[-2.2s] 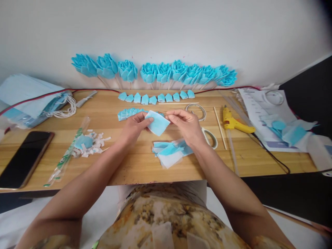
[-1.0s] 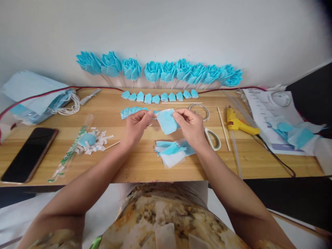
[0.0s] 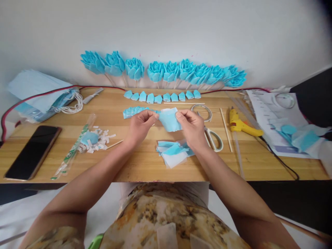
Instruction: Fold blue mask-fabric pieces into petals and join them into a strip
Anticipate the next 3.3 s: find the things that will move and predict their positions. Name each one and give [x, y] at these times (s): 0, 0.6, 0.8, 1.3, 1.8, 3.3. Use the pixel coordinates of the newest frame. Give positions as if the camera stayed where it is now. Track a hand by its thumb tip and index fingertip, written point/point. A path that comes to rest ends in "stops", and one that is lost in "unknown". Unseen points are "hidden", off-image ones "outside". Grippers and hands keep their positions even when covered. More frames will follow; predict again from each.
blue and white mask-fabric square: [170, 120] [172, 118] [169, 120] [170, 119] [171, 118] [165, 125]
left hand: [160, 114]/[156, 121] [168, 118]/[163, 120] [170, 121]/[158, 128] [169, 122]/[157, 129] [174, 127]/[162, 133] [164, 123]/[161, 109]

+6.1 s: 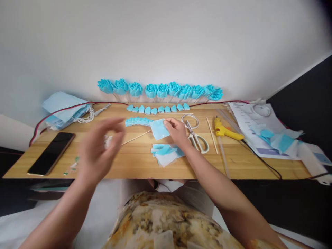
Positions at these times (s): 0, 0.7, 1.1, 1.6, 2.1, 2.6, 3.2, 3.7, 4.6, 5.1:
blue and white mask-fabric square: [160, 129] [160, 128] [159, 125] [161, 123] [159, 123] [160, 127] [158, 126] [160, 125] [156, 123] [159, 124]
left hand: [140, 127]/[139, 114] [157, 122]/[155, 125] [156, 120]/[153, 123] [158, 124]/[156, 115] [157, 121]/[153, 110] [153, 117]/[150, 108] [155, 120]/[151, 108] [152, 114]/[159, 117] [157, 121]/[154, 127] [156, 120]/[151, 129]

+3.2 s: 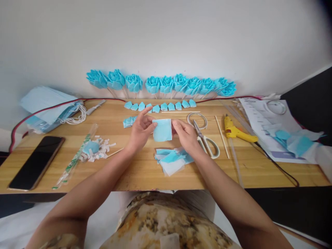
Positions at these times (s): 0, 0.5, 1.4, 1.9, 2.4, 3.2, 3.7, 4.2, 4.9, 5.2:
blue and white mask-fabric square: [162, 130] [165, 128] [160, 125] [164, 127] [163, 128] [163, 125] [167, 123] [166, 122] [162, 131] [167, 130]
left hand: [159, 123]/[153, 107] [156, 116]/[163, 118] [162, 124]/[158, 130] [160, 123]/[154, 133] [162, 124]/[155, 133] [163, 125]/[155, 134] [153, 118]/[154, 124] [164, 126]/[167, 124] [164, 127]/[163, 128] [164, 125]/[162, 119]
right hand: [173, 121]/[173, 132] [170, 124]/[172, 130] [168, 125]/[169, 133] [170, 123]/[171, 129] [170, 122]/[171, 128] [174, 119]/[172, 128] [173, 121]/[174, 124] [170, 123]/[166, 125] [166, 127]/[165, 116] [171, 124]/[172, 126]

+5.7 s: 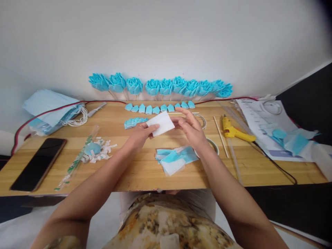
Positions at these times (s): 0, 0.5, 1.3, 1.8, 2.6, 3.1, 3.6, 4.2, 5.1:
blue and white mask-fabric square: [161, 124] [161, 124] [163, 123] [162, 124] [168, 122] [168, 121] [162, 123] stops
left hand: [162, 126]/[158, 131] [163, 128]/[158, 133] [165, 126]/[162, 127] [163, 131]/[162, 118] [163, 125]/[160, 124] [159, 121]/[157, 122] [164, 126]/[161, 133] [164, 127]/[158, 134] [166, 129]/[160, 139]
right hand: [177, 121]/[173, 112] [170, 129]/[169, 127] [171, 125]/[170, 116] [170, 126]/[169, 112] [170, 125]/[170, 115] [171, 123]/[171, 114] [172, 123]/[173, 110] [170, 132]/[165, 132] [169, 126]/[170, 127]

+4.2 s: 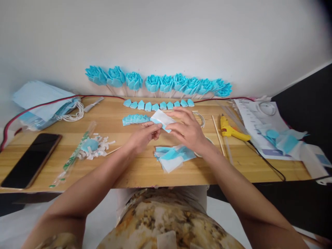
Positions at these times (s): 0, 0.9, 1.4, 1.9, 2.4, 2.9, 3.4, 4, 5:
right hand: [169, 130]/[165, 130] [169, 124]/[169, 125] [170, 124]/[169, 118] [168, 125]/[167, 114] [165, 129]/[164, 112] [174, 119]/[171, 110] [166, 127]/[167, 121] [168, 127]/[168, 127] [169, 125]/[167, 113]

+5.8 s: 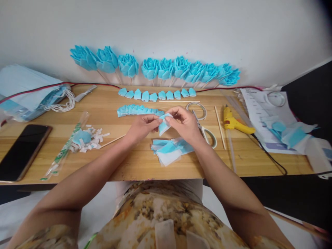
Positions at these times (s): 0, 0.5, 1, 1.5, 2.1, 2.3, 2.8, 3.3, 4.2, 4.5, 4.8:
blue and white mask-fabric square: [164, 124] [163, 125] [160, 125] [161, 125] [161, 125] [160, 122] [160, 122] [162, 120] [159, 115] stops
left hand: [167, 121]/[160, 126] [165, 119]/[159, 127] [163, 116]/[159, 123] [165, 118]/[160, 124] [164, 117]/[161, 121] [160, 114]/[158, 119] [160, 115]/[158, 121] [161, 114]/[158, 120] stops
right hand: [166, 118]/[166, 117] [170, 120]/[165, 120] [168, 120]/[163, 119] [165, 119]/[167, 123] [165, 120]/[165, 122] [167, 115]/[162, 120] [161, 123]/[161, 124] [161, 121]/[166, 124] [169, 118]/[163, 108] [163, 121]/[158, 122] [162, 120]/[162, 121]

